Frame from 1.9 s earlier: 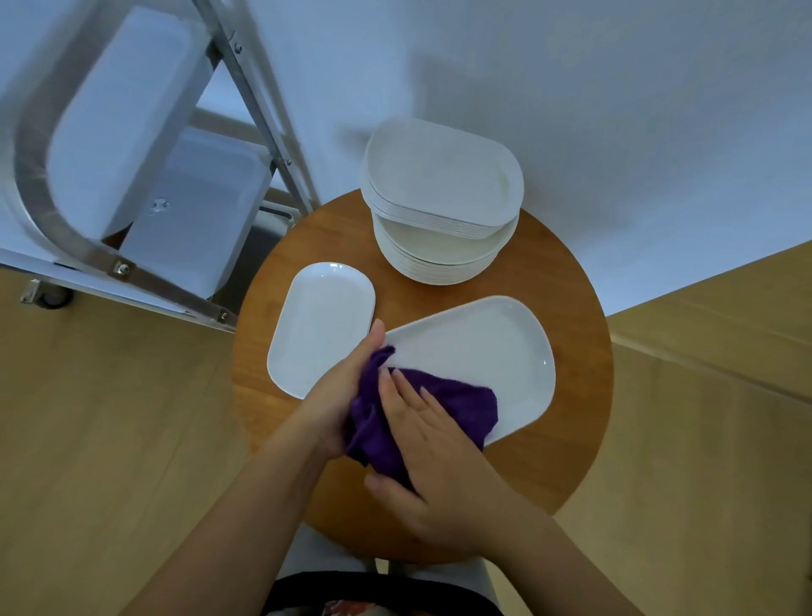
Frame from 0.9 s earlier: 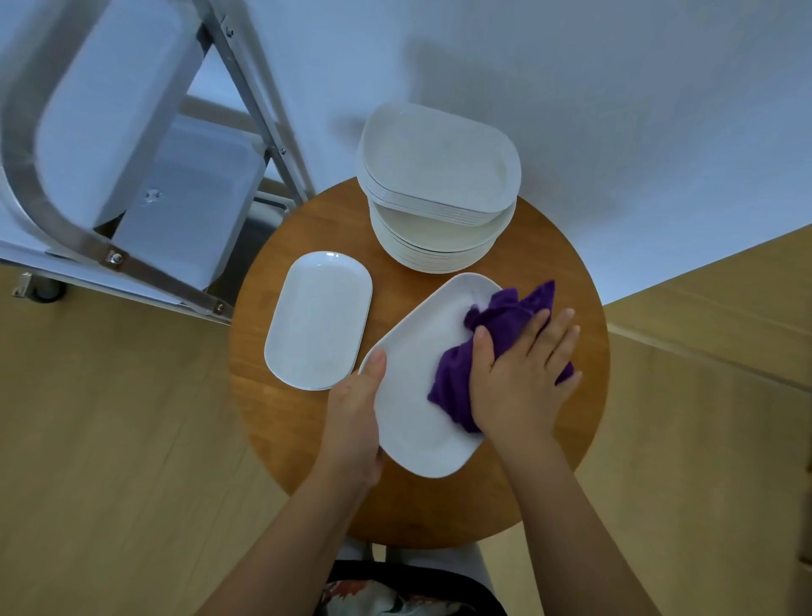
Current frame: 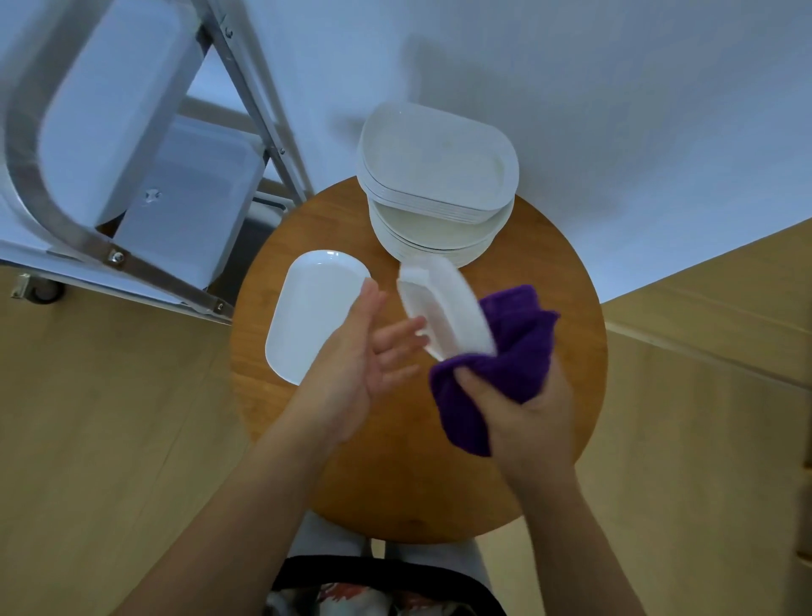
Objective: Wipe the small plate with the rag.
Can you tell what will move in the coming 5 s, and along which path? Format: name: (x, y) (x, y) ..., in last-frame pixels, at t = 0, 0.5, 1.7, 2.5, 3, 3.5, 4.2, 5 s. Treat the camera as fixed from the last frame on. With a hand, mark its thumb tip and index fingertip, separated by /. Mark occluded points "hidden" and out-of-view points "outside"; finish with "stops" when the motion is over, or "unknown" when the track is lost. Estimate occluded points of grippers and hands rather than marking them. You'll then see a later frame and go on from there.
purple rag: (497, 365) (543, 370) (500, 348) (450, 374) (420, 339) (418, 364) (410, 364) (440, 312)
white oblong plate: (447, 318) (406, 353) (412, 320) (450, 313) (424, 311) (371, 311) (301, 314) (317, 311)
left hand: (383, 282)/(399, 285) (374, 370)/(371, 318) (397, 331)/(390, 293) (396, 297)/(412, 298) (372, 295)/(401, 306) (327, 303)/(336, 294) (329, 337)/(318, 303) (341, 223)/(345, 229)
right hand: (441, 372)/(483, 331) (528, 353)/(535, 338) (483, 320)/(491, 312) (413, 381)/(473, 329) (380, 356)/(410, 292) (413, 400)/(421, 335) (393, 366)/(400, 353) (423, 309)/(433, 303)

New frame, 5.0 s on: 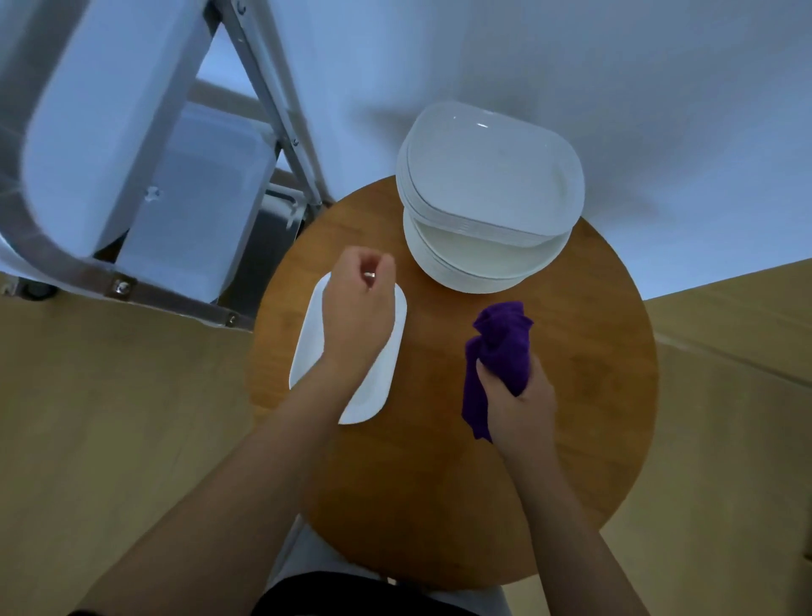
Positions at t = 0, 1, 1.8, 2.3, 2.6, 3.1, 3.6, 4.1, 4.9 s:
purple rag: (499, 359) (575, 241) (636, 314) (587, 356) (587, 365) (496, 381) (541, 453) (553, 421) (596, 388)
white oblong plate: (495, 170) (493, 170) (500, 265) (509, 380) (525, 386) (521, 387) (505, 405) (537, 442) (510, 383)
left hand: (386, 255)/(388, 260) (417, 185)/(409, 192) (418, 302)/(422, 238) (432, 325)/(443, 328) (453, 340)/(468, 342) (427, 336)/(450, 329) (431, 336)/(442, 334) (479, 332)/(520, 362) (430, 325)/(442, 320)
right hand: (477, 353)/(492, 349) (551, 228)/(576, 221) (651, 291)/(637, 269) (551, 370)/(598, 332) (508, 348)/(572, 303) (429, 426)/(419, 357) (498, 521)/(472, 462) (487, 459)/(496, 372) (575, 368)/(615, 343)

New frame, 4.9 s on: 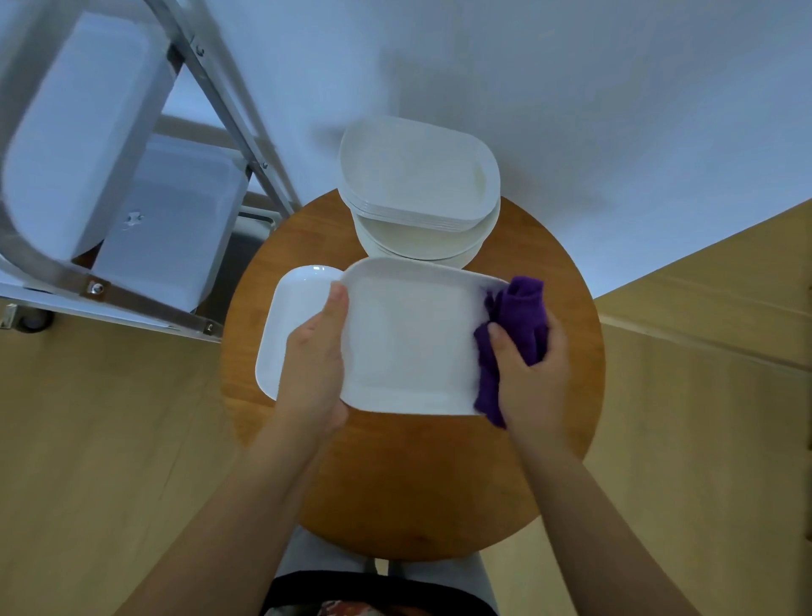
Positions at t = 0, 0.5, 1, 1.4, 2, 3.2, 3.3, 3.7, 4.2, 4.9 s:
purple rag: (511, 340) (492, 413) (471, 490) (449, 333) (483, 362) (405, 390) (410, 383) (460, 374) (427, 373) (430, 350)
white oblong plate: (429, 338) (429, 360) (430, 381) (423, 397) (374, 344) (402, 343) (405, 338) (367, 354) (293, 333) (311, 334)
left hand: (343, 283)/(360, 282) (420, 327)/(421, 321) (371, 350)/(376, 324) (402, 376)/(410, 340) (333, 342)/(335, 299) (362, 336)/(381, 352) (364, 330)/(381, 345) (317, 346)/(328, 331) (309, 345)/(291, 318) (357, 347)/(332, 323)

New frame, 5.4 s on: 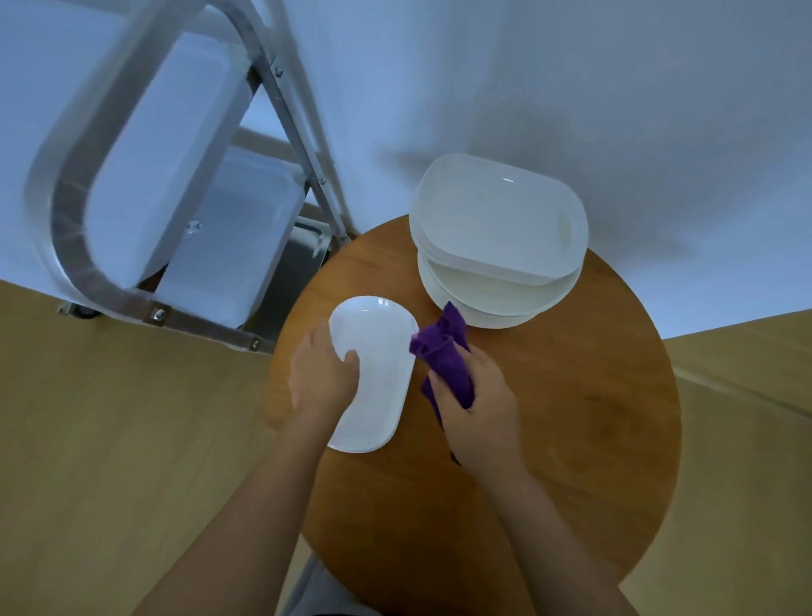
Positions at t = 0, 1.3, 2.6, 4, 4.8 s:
purple rag: (444, 358) (396, 324) (651, 311) (519, 482) outside
white oblong plate: (501, 216) (501, 216) (468, 221) (562, 477) (547, 471)
left hand: (356, 343)/(330, 320) (333, 298)/(326, 286) (419, 256)/(425, 239) (445, 403)/(481, 394) (415, 330)/(462, 365)
right hand: (425, 372)/(434, 343) (396, 340)/(405, 305) (664, 275)/(670, 269) (443, 522)/(440, 390) outside/(788, 497)

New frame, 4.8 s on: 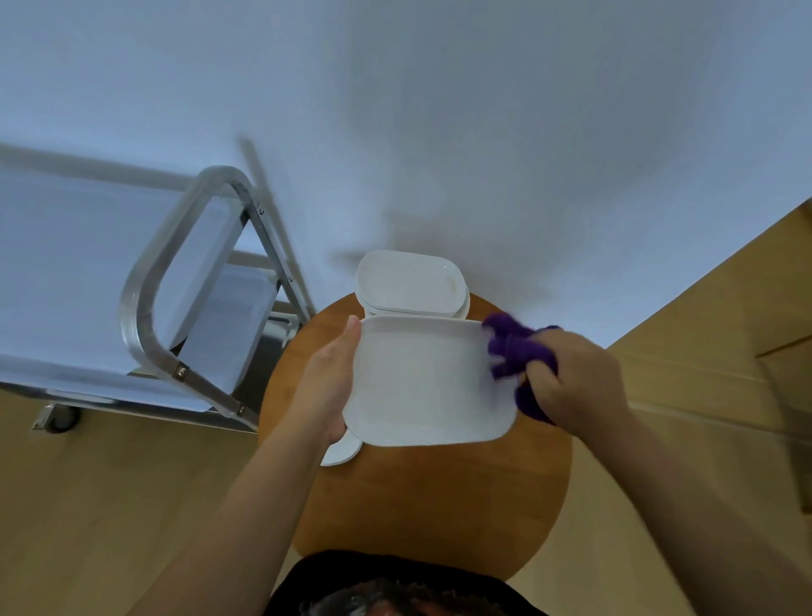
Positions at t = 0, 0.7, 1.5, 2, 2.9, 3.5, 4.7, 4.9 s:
purple rag: (520, 358) (433, 308) (448, 418) (522, 417) (488, 367) (491, 312) (466, 356) (442, 365)
white oblong plate: (429, 381) (425, 381) (480, 362) (398, 351) (383, 358) (423, 318) (354, 315) (389, 339)
left hand: (350, 305)/(373, 322) (341, 294)/(375, 323) (374, 263)/(384, 252) (347, 325)/(356, 310) (351, 313)/(339, 278) (390, 306)/(395, 302) (325, 294)/(345, 296) (410, 362)/(411, 362)
right hand: (528, 353)/(514, 356) (416, 340)/(415, 276) (467, 371)/(420, 378) (518, 373)/(499, 371) (455, 356)/(454, 313) (481, 282)/(511, 276) (474, 319)/(467, 313) (404, 320)/(417, 308)

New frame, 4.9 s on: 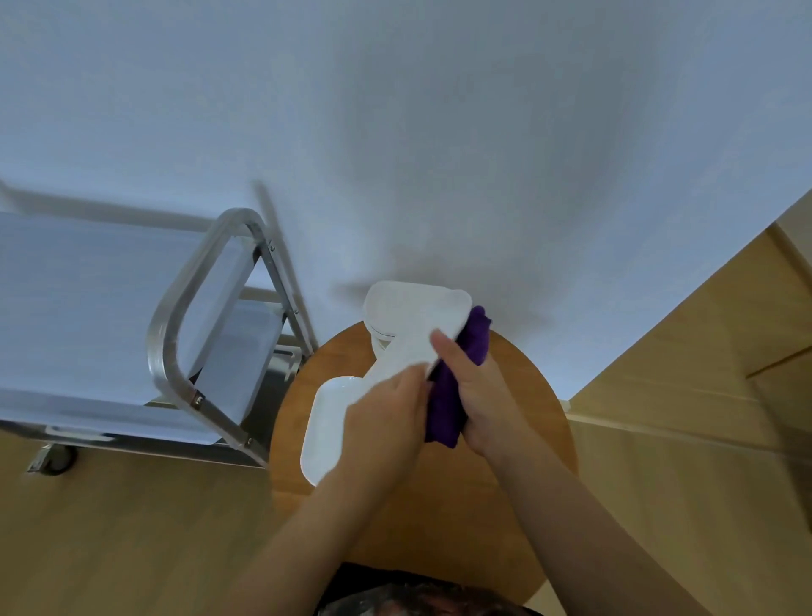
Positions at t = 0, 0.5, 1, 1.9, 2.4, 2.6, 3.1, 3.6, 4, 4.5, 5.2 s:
purple rag: (457, 378) (444, 416) (403, 440) (429, 370) (454, 369) (472, 362) (493, 354) (426, 351) (410, 332) (466, 354) (502, 377)
white oblong plate: (412, 353) (375, 430) (335, 425) (344, 425) stops
white oblong plate: (400, 305) (400, 305) (400, 305) (410, 300) (415, 295) (417, 296) (440, 334) (486, 392) (473, 386) (460, 393) (454, 351)
left hand: (428, 377)/(427, 378) (340, 441)/(344, 452) (302, 440)/(306, 454) (376, 313)/(369, 329) (377, 312)/(376, 322) (385, 317)/(382, 315) (372, 318)/(393, 320) (387, 369)/(406, 359) (356, 337)/(389, 334) (359, 321)/(379, 341) (347, 325)/(376, 329)
right hand: (424, 337)/(431, 329) (412, 401)/(424, 391) (382, 428)/(395, 416) (411, 358)/(426, 346) (438, 353)/(452, 346) (457, 354)/(470, 344) (476, 345)/(508, 328) (382, 356)/(392, 315) (372, 349)/(368, 306) (439, 337)/(463, 336) (505, 357)/(517, 357)

